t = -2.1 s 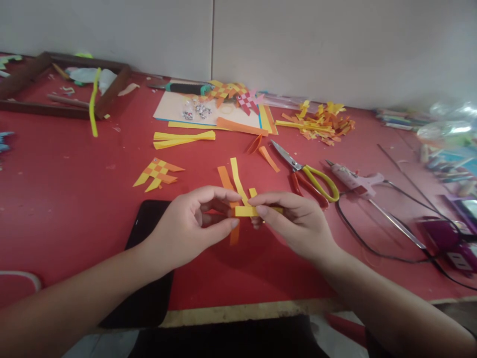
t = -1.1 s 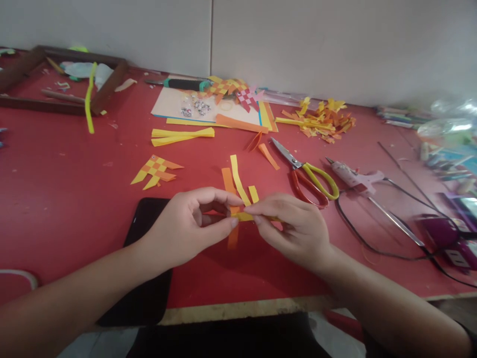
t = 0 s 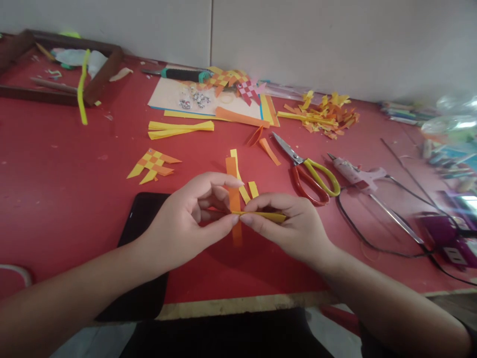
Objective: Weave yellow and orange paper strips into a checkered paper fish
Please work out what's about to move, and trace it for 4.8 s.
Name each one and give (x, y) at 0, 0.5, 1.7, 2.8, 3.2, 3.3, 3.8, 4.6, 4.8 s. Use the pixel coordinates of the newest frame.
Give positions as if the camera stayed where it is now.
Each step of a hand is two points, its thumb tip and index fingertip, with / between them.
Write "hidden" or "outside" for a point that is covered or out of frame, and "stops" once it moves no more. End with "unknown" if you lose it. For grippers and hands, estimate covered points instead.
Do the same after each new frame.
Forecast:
orange paper strip: (236, 203) (236, 203) (239, 210) (236, 207) (235, 207) (237, 212) (251, 223) (251, 210) (244, 203)
yellow paper strip: (262, 216) (263, 216) (261, 219) (264, 217) (263, 215) (248, 210) (263, 234) (259, 230) (259, 205)
left hand: (237, 216)/(239, 189) (237, 216)/(232, 175) (239, 208)/(232, 181) (240, 213)/(229, 171) (240, 210)/(230, 170) (235, 199)/(223, 162) (242, 215)/(247, 217) (241, 217)/(241, 215) (233, 206)/(236, 205)
right hand: (242, 216)/(244, 218) (241, 217)/(243, 220) (241, 221)/(250, 224) (244, 216)/(246, 220) (244, 212)/(249, 219) (249, 206)/(252, 212) (247, 214)/(252, 228) (252, 218)/(249, 219) (267, 201)/(256, 200)

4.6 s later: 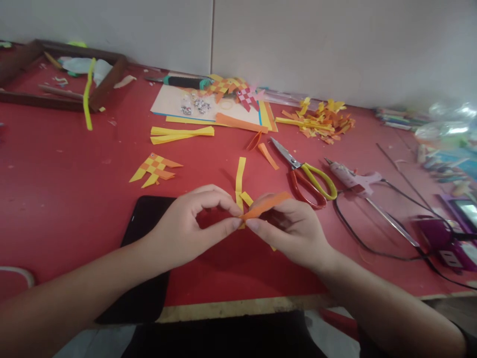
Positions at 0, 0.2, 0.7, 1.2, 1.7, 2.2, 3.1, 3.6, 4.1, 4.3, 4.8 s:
orange paper strip: (250, 214) (243, 206) (233, 211) (218, 186) (210, 182) (215, 174) (215, 185) (225, 177) (234, 193) stops
yellow paper strip: (257, 233) (258, 209) (263, 217) (240, 196) (235, 179) (234, 171) (235, 179) (235, 204) (230, 214) stops
yellow paper strip: (247, 200) (247, 200) (255, 197) (280, 198) (280, 198) (344, 185) (274, 187) (286, 168) (282, 168) stops
left hand: (240, 220)/(240, 218) (233, 210)/(235, 209) (222, 206)/(231, 202) (221, 186)/(216, 175) (214, 176)/(208, 173) (211, 179)/(212, 169) (211, 180)/(216, 177) (220, 184)/(225, 176) (229, 189)/(230, 194) (232, 188)/(233, 191) (233, 194)/(227, 193)
right hand: (251, 221)/(248, 222) (265, 204)/(255, 204) (261, 196)/(256, 198) (314, 168)/(309, 166) (378, 177)/(357, 166) (325, 188)/(322, 190) (271, 190)/(273, 172) (278, 174)/(270, 172) (265, 181)/(260, 182) (252, 194)/(246, 193) (246, 194)/(243, 195)

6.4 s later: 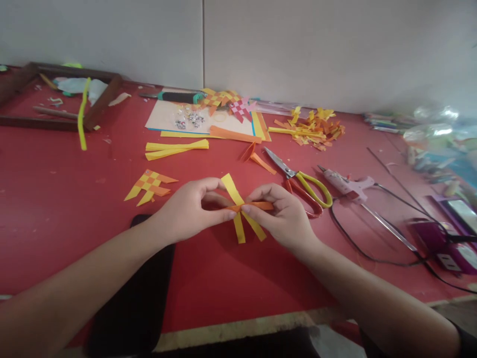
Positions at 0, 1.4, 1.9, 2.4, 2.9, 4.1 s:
yellow paper strip: (238, 227) (242, 240) stops
yellow paper strip: (243, 208) (246, 216) (243, 211) (244, 218) (245, 218) (245, 225)
right hand: (243, 206)/(252, 202) (246, 206)/(247, 206) (241, 211)/(241, 208) (241, 211)/(239, 207) (242, 210)/(245, 206) (242, 212)/(245, 210)

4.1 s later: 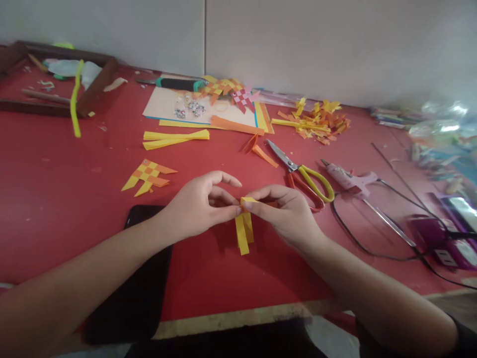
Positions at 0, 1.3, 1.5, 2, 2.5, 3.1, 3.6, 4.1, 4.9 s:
orange paper strip: (243, 206) (249, 203) (249, 201) (249, 200) (250, 198) (250, 203) (245, 196) (237, 189) (245, 197)
yellow paper strip: (241, 234) (241, 229) (242, 222) (243, 224) (245, 223) (244, 224) (247, 217) (245, 205) (250, 213)
yellow paper strip: (247, 217) (247, 226) (248, 220) (251, 222) (253, 220) (250, 222) (254, 217) (249, 202) (256, 213)
left hand: (244, 210)/(239, 190) (244, 205)/(235, 188) (245, 202)/(236, 186) (243, 200)/(236, 184) (246, 202)/(239, 177) (244, 206)/(239, 194) (242, 198)/(238, 186) (241, 190)/(234, 177) (245, 198)/(229, 193)
right hand: (243, 204)/(246, 202) (243, 203)/(245, 200) (244, 203)/(248, 189) (245, 202)/(250, 182) (246, 199)/(252, 181) (246, 203)/(254, 188) (246, 204)/(253, 184) (247, 201)/(260, 179) (245, 201)/(251, 205)

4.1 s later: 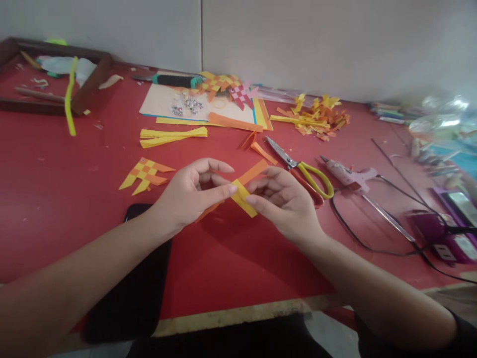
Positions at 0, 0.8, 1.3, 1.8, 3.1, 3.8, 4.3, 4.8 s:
orange paper strip: (236, 186) (243, 194) (253, 207) (226, 177) (232, 192) (239, 199) (244, 194) (249, 191)
yellow paper strip: (243, 202) (248, 210) (258, 194) (233, 157) (248, 174) (250, 179) (251, 188) (261, 212)
yellow paper strip: (247, 199) (255, 210) (257, 201) (239, 161) (252, 182) (250, 186) (253, 199) (257, 213)
yellow paper strip: hidden hidden (264, 185) (264, 185) (249, 199) (243, 198) (249, 203) (251, 207)
left hand: (239, 187)/(232, 174) (243, 195)/(227, 190) (242, 190)/(231, 188) (225, 170)/(204, 161) (235, 191)/(227, 192) (241, 191)/(231, 189) (243, 194)/(248, 189) (237, 188)/(244, 179)
right hand: (245, 198)/(258, 175) (243, 198)/(249, 202) (260, 212)/(253, 219) (308, 185)/(301, 165) (264, 193)/(254, 196) (248, 206)/(245, 205) (252, 198)/(247, 199) (254, 193)/(254, 193)

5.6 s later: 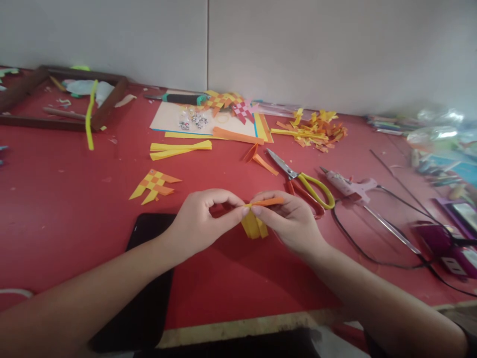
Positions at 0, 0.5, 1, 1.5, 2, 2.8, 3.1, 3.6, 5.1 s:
orange paper strip: (252, 204) (252, 203) (252, 204) (252, 205) (249, 202) (260, 211) (250, 205) (228, 187) (225, 206)
yellow paper strip: (260, 223) (260, 223) (262, 224) (265, 228) (272, 221) (259, 202) (262, 192) (238, 171) (236, 195)
yellow paper strip: (254, 224) (254, 224) (254, 225) (256, 228) (261, 220) (261, 206) (261, 201) (242, 178) (240, 199)
yellow paper strip: (249, 224) (248, 223) (248, 224) (249, 227) (255, 223) hidden hidden hidden (269, 219)
pink hot glue gun: (349, 186) (349, 186) (349, 186) (349, 186) (349, 186) (349, 186) (349, 186) (349, 186) (323, 197)
left hand: (249, 208)/(246, 215) (247, 208)/(245, 214) (248, 209)/(245, 215) (250, 211)/(247, 216) (248, 210)/(243, 202) (249, 212)/(237, 221) (254, 203)/(251, 223) (234, 189)/(224, 200) (229, 237)/(234, 216)
right hand: (251, 208)/(252, 207) (253, 207)/(253, 206) (251, 209)/(252, 209) (250, 208)/(251, 210) (260, 198)/(260, 199) (265, 210)/(258, 216) (263, 216)/(253, 219) (268, 203)/(257, 204) (307, 194)/(305, 195)

